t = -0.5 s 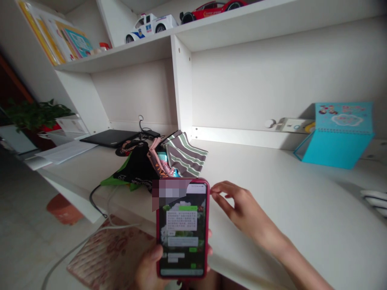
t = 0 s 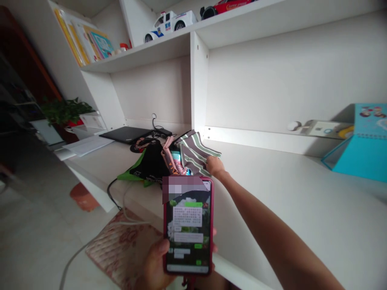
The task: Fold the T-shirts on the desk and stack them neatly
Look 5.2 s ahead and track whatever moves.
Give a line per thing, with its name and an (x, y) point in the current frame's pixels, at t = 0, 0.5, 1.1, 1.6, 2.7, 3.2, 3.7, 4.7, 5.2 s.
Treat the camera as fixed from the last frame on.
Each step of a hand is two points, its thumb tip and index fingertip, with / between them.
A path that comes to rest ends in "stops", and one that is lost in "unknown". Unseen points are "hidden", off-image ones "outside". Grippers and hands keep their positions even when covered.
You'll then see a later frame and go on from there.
smartphone in a red case: (188, 226) (189, 223) (192, 224) (194, 225) (138, 233) stops
green and grey striped T-shirt: (197, 153) (195, 153) (233, 133) hidden (281, 213) (281, 213) (259, 215) outside (351, 109)
right hand: (203, 165)/(206, 162) (212, 159)/(213, 159) (272, 118)/(271, 117) unknown

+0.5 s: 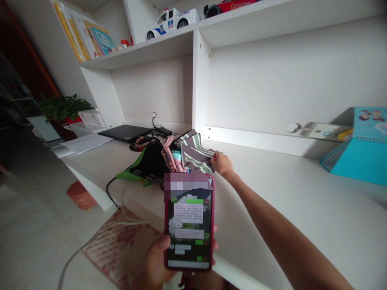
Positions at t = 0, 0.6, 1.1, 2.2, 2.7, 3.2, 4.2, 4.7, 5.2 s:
smartphone in a red case: (189, 223) (192, 223) (193, 224) (137, 232) stops
green and grey striped T-shirt: (196, 153) (236, 133) hidden (281, 214) (281, 214) (260, 215) outside (357, 112) (260, 194)
right hand: (212, 159)/(213, 159) (276, 119)/(274, 118) unknown

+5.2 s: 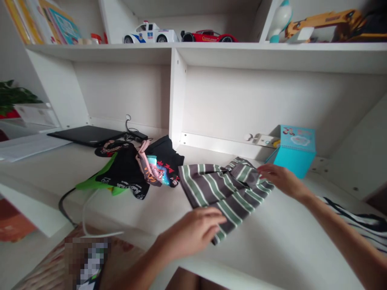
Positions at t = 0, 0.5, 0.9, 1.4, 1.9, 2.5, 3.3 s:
green and grey striped T-shirt: (225, 192) (223, 198) (239, 223) (234, 222) (248, 222) (242, 219) (237, 205)
left hand: (218, 228)/(230, 222) (190, 193)/(194, 193) (227, 206)/(224, 210) (224, 184)/(232, 183) (215, 179)/(221, 173) (198, 162)/(199, 149) (223, 172)/(215, 163)
right hand: (262, 172)/(258, 174) (236, 223)/(221, 218) (269, 218)/(258, 210) (253, 188)/(249, 180) unknown

